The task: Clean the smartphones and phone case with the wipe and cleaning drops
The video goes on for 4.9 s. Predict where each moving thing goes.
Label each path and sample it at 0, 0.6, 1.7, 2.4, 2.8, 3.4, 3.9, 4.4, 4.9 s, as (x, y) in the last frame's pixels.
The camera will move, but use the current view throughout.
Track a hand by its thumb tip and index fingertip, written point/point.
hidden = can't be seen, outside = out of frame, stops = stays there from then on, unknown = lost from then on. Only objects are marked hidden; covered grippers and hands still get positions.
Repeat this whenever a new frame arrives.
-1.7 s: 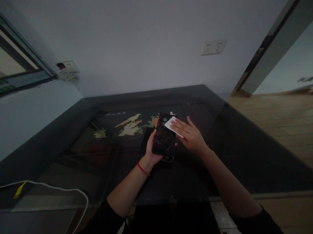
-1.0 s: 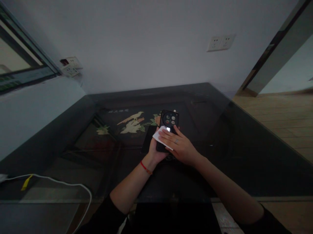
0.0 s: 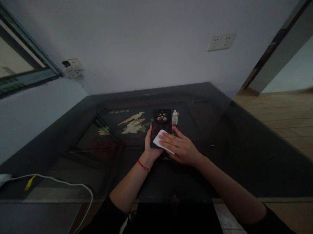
black phone case: (161, 128) (159, 129) (166, 132) (168, 136) (171, 138) (164, 133) (164, 134) (174, 141) (171, 141)
white wipe: (163, 140) (168, 135) (167, 132) (171, 129) (169, 128) (163, 140) (171, 148) (197, 130) (188, 141)
left hand: (153, 127)/(164, 124) (153, 127)/(163, 122) (159, 128)/(168, 126) (161, 130)/(171, 128) (165, 132)/(171, 130) (160, 129)/(170, 129) (158, 128)/(172, 127) (175, 134)/(173, 126) (177, 137)/(169, 126)
right hand: (169, 149)/(159, 142) (174, 144)/(165, 136) (172, 140)/(163, 131) (176, 136)/(168, 127) (173, 135)/(165, 127) (170, 149)/(158, 142) (179, 153)/(169, 146) (203, 130)/(199, 119) (181, 144)/(180, 136)

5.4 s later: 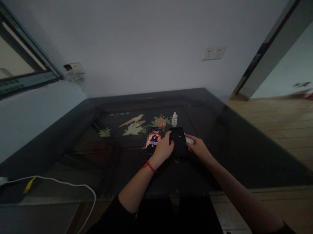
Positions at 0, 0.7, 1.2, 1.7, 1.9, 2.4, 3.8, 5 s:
white wipe: (190, 140) (183, 139) (184, 137) (169, 136) (173, 132) (183, 124) (158, 142) (174, 120)
blue smartphone: (153, 140) (156, 139) (157, 138) (161, 132) (169, 134) (173, 132) (164, 129) (168, 132)
left hand: (174, 141)/(173, 131) (161, 138)/(156, 126) (161, 140)/(155, 125) (168, 134)/(156, 121) (169, 131)/(163, 124) (162, 128)/(171, 126) (152, 125)/(161, 121) (157, 125)/(166, 122)
right hand: (186, 143)/(185, 135) (180, 141)/(177, 134) (182, 139)/(179, 132) (170, 133)/(166, 130) (174, 131)/(170, 128) (184, 125)/(183, 120) (165, 151)/(153, 148) (178, 129)/(169, 123)

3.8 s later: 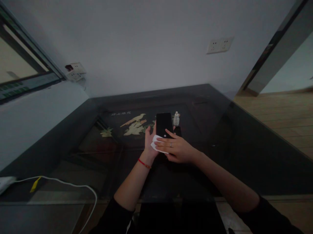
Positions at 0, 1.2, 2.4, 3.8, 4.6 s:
white wipe: (158, 144) (175, 121) (161, 140) (163, 139) (164, 141)
right hand: (166, 153)/(153, 151) (179, 130)/(170, 124) (169, 147)/(157, 144) (171, 144)/(160, 142) (174, 145)/(162, 144)

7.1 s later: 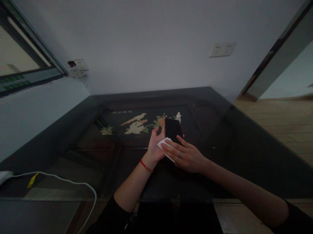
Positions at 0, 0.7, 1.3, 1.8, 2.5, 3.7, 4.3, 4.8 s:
white wipe: (165, 147) (173, 119) (186, 119) (182, 131) (179, 133) (164, 134) (162, 137) (158, 151)
blue smartphone: (173, 135) (177, 139) (177, 136) (170, 133) (169, 132) stops
left hand: (160, 127)/(170, 121) (165, 127)/(175, 124) (168, 127)/(173, 122) (162, 127)/(166, 123) (172, 131)/(167, 125) (159, 130)/(173, 128) unknown
right hand: (173, 158)/(161, 152) (174, 124)/(168, 121) (187, 116)/(183, 120) (184, 129)/(181, 137) (184, 131)/(176, 133) (169, 147)/(160, 139) (168, 150)/(158, 143) (166, 160)/(156, 153)

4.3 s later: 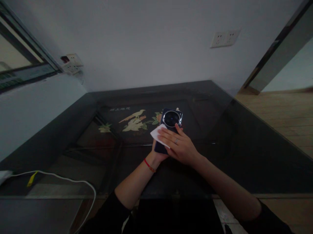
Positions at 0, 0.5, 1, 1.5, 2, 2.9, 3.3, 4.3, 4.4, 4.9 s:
white wipe: (159, 135) (156, 149) (159, 148) (166, 144) (183, 123) (178, 122) (183, 119) (171, 132) stops
blue smartphone: (165, 130) (165, 129) (163, 130) (163, 130) (167, 133) (173, 142) (172, 138) (170, 133) stops
right hand: (166, 147)/(155, 140) (164, 158)/(154, 151) (168, 158)/(157, 151) (174, 156)/(163, 149) (187, 133)/(179, 124) (185, 130)/(175, 121) (187, 129)/(180, 119) (176, 142)/(168, 135) stops

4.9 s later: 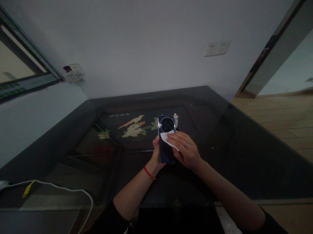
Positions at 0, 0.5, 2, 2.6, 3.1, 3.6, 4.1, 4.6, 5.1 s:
white wipe: (168, 138) (167, 138) (179, 130) (191, 132) (175, 139) (173, 138) (180, 141) (174, 140) (195, 124)
blue smartphone: (167, 140) (166, 140) (174, 151) (166, 138) (169, 139) (168, 138) (167, 136) (167, 138) (168, 141)
left hand: (159, 134)/(170, 135) (159, 135)/(169, 135) (170, 138)/(180, 142) (159, 131)/(173, 132) (160, 133)/(171, 135) (163, 136)/(172, 136) (171, 143)/(168, 132) (165, 140)/(169, 134) (160, 133)/(176, 134)
right hand: (174, 149)/(165, 140) (175, 148)/(165, 141) (183, 139)/(174, 132) (189, 136)/(182, 130) (176, 142)/(169, 136) (175, 142)/(168, 135) (180, 140)/(170, 137) (177, 142)/(168, 137) (195, 127)/(189, 119)

